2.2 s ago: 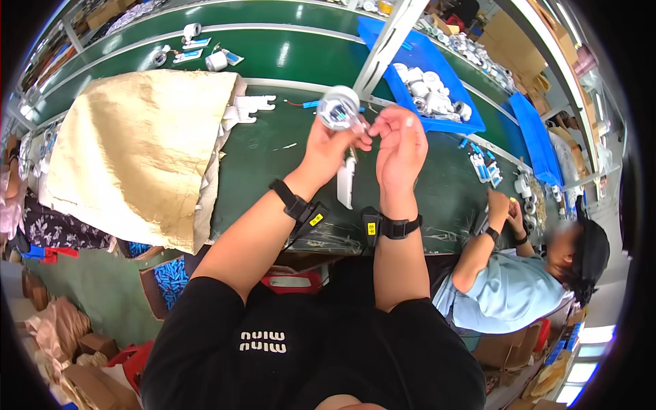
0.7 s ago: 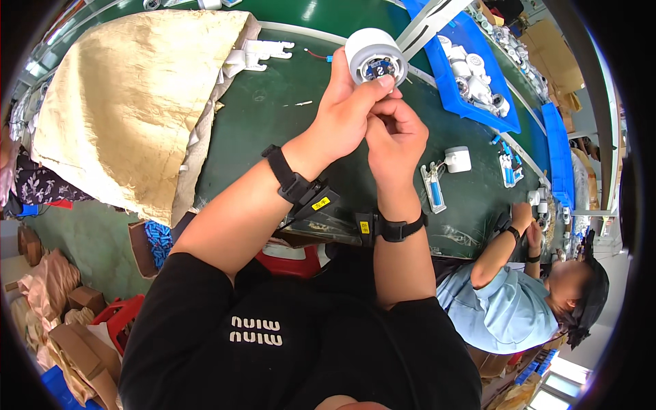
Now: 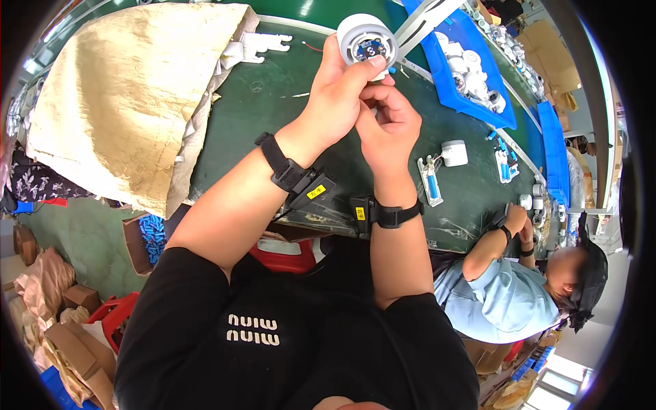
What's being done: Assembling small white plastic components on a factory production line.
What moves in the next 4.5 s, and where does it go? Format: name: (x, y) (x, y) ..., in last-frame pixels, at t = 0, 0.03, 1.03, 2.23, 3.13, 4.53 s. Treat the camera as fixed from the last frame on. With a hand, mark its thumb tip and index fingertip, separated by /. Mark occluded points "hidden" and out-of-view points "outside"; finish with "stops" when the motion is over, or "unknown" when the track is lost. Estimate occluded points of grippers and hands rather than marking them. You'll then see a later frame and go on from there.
white mini fan with wired handle: (367, 43) (367, 43) outside outside stops
white mini fan with wired handle: (454, 153) (454, 153) (454, 153) (461, 132) (350, 23) (361, 36)
left hand: (380, 58)/(368, 43) (379, 58)/(368, 43) outside (411, 107)/(416, 96) (357, 33)/(360, 16) (392, 57)/(356, 1)
right hand: (355, 99)/(359, 95) (354, 99)/(358, 95) (365, 80)/(365, 87) (440, 135)/(471, 118) (368, 83)/(368, 74) (346, 89)/(350, 78)

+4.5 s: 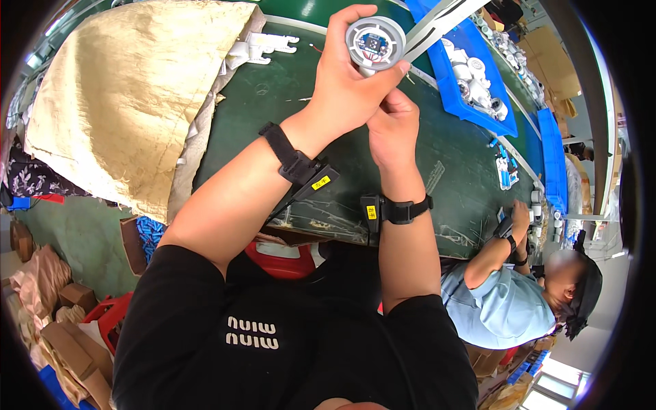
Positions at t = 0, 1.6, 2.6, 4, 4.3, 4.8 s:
white mini fan with wired handle: (375, 43) (390, 46) outside outside stops
white mini fan with wired handle: hidden (452, 142) (452, 142) (345, 41) (358, 45) (374, 54)
left hand: (404, 66)/(371, 7) (394, 74)/(371, 18) outside (312, 20)/(368, 36) (321, 23)/(375, 40) (333, 21)/(384, 43)
right hand: (354, 95)/(358, 84) (356, 93)/(362, 90) (378, 89)/(380, 81) (359, 110)/(359, 95) (362, 109)/(362, 96) (364, 109)/(365, 98)

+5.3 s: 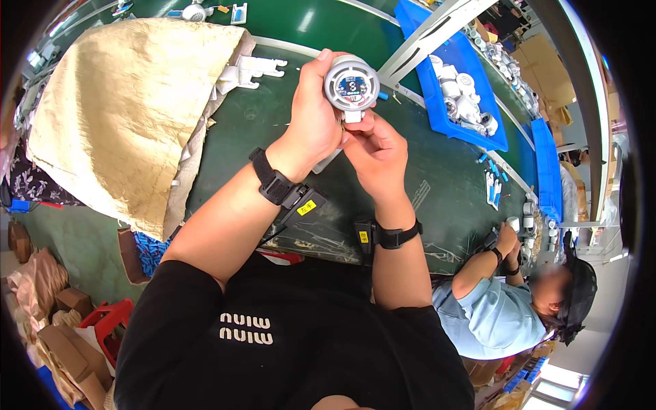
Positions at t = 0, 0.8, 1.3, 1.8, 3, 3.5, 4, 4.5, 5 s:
white mini fan with wired handle: (351, 84) (355, 1) (179, 10) stops
white notched plastic plate: (262, 68) (267, 67) (270, 66) (280, 89) (316, 220) (317, 203) stops
blue battery with wire lead: (366, 94) (366, 94) (361, 100) (363, 184) (381, 223) (364, 259) (340, 240) (358, 220) (360, 219)
left hand: (317, 52)/(365, 73) (355, 1)/outside (249, 64)/(258, 53) (266, 84)/(266, 76) (304, 223)/(303, 219) (354, 254)/(366, 235) (338, 230)/(335, 220) (307, 225)/(307, 223) (310, 223)/(316, 220)
right hand: (343, 136)/(344, 124) (372, 117)/(375, 109) (344, 127)/(341, 115) (374, 165)/(365, 162) (379, 218)/(382, 206) (367, 232)/(366, 226) (340, 238)/(353, 213) (359, 216)/(364, 209) (352, 212)/(361, 207)

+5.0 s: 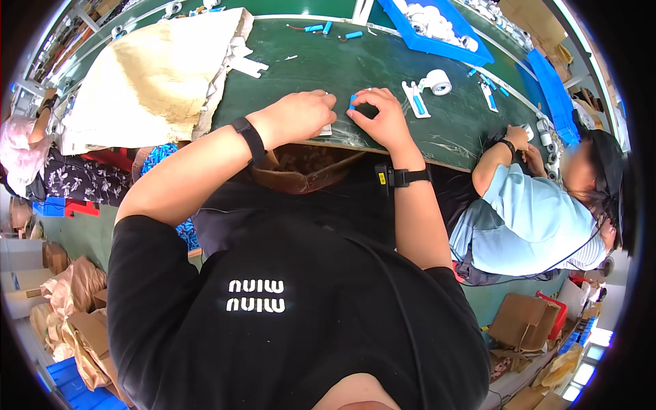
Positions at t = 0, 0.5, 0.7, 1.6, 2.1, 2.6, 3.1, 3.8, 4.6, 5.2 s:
white notched plastic plate: (325, 121) (325, 116) (330, 116) (329, 119) (469, 110) (477, 110) (477, 110) (477, 110) hidden hidden
blue battery with wire lead: (353, 102) (348, 102) (351, 107) (323, 121) (469, 110) (477, 111) (477, 111) (477, 111) hidden hidden
white notched plastic plate: (248, 67) (248, 67) (248, 67) (248, 67) (254, 67) (298, 93) (293, 92) (295, 97) (297, 99) (298, 104)
blue battery with wire lead: (354, 35) (354, 35) (354, 35) (354, 35) (354, 35) (356, 38) (353, 100) (342, 103) (346, 102) (347, 95)
yellow adhesive backing strip: hidden (320, 97) (300, 192) hidden hidden hidden hidden hidden hidden hidden
yellow adhesive backing strip: hidden hidden hidden hidden hidden hidden hidden hidden (301, 84) (300, 171)
left hand: (316, 124)/(321, 120) (313, 104)/(315, 102) (297, 179)/(296, 185) (303, 164)/(309, 157) (246, 85)/(256, 78) (283, 102)/(280, 103) (282, 114)/(284, 114) (280, 102)/(282, 102) (292, 89)/(294, 86) (294, 169)/(293, 172)
right hand: (352, 113)/(358, 105) (353, 110)/(357, 103) (359, 111)/(359, 102) (333, 141)/(331, 123) (461, 103)/(470, 103) (359, 40)/(354, 32) (348, 94)/(353, 90) (348, 116)/(341, 99) (349, 112)/(347, 100) (354, 110)/(346, 92)

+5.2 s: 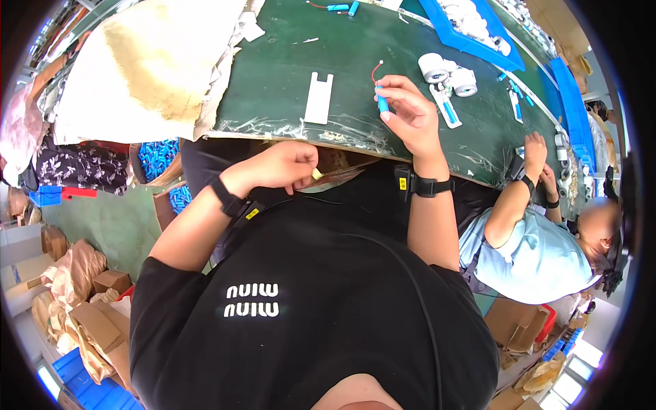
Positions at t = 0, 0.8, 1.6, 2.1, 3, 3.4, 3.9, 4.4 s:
white notched plastic plate: (319, 98) (319, 98) (319, 98) (319, 98) (479, 134) (519, 124) hidden hidden
blue battery with wire lead: (381, 99) (342, 117) (300, 138) (305, 103) (479, 134) (519, 124) hidden hidden
white notched plastic plate: hidden hidden hidden hidden (298, 63) (317, 87) (313, 70) (332, 99)
blue battery with wire lead: (354, 8) (354, 8) (354, 8) (354, 8) (354, 8) (354, 8) (363, 15) (380, 87)
left hand: (309, 170)/(307, 174) (311, 168)/(318, 162) (316, 138)/(331, 136) (311, 92)/(313, 86) (309, 91)/(316, 82) (309, 96)/(313, 93) (319, 93)/(319, 95) (314, 95)/(321, 91)
right hand: (383, 113)/(377, 91) (360, 127)/(360, 97) (324, 148)/(327, 115) (326, 111)/(332, 79) (470, 132)/(489, 120) (390, 43)/(394, 28) (363, 18)/(365, 13) (382, 67)/(383, 65)

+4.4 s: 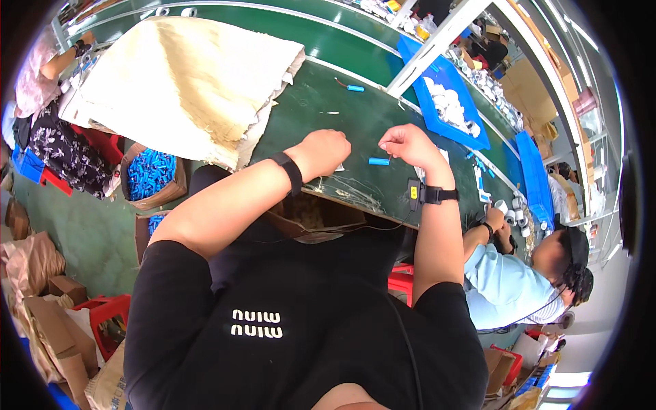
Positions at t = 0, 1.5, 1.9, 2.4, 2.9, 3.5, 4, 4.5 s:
white notched plastic plate: (339, 165) (334, 153) (331, 144) (331, 151) (471, 177) hidden hidden hidden
blue battery with wire lead: (379, 161) (356, 166) (347, 144) (334, 156) (470, 179) hidden hidden hidden
blue battery with wire lead: (356, 88) (356, 88) (356, 88) (356, 88) (356, 88) (355, 93) (362, 169) (366, 177)
white notched plastic plate: hidden hidden hidden hidden hidden (302, 61) (333, 111) (331, 172)
yellow adhesive backing strip: hidden (337, 147) (300, 236) hidden hidden hidden hidden hidden
left hand: (327, 159)/(332, 156) (330, 144)/(333, 141) (301, 231)/(301, 235) (319, 187)/(322, 179) (290, 224)/(292, 223) (294, 84)/(295, 83) (330, 123)/(327, 107) (324, 183)/(323, 179)
right hand: (382, 145)/(382, 144) (353, 174)/(355, 158) (348, 158)/(349, 144) (333, 174)/(332, 155) (455, 172)/(470, 169) (353, 96)/(350, 85) (355, 163)/(367, 162) (367, 188)/(366, 171)

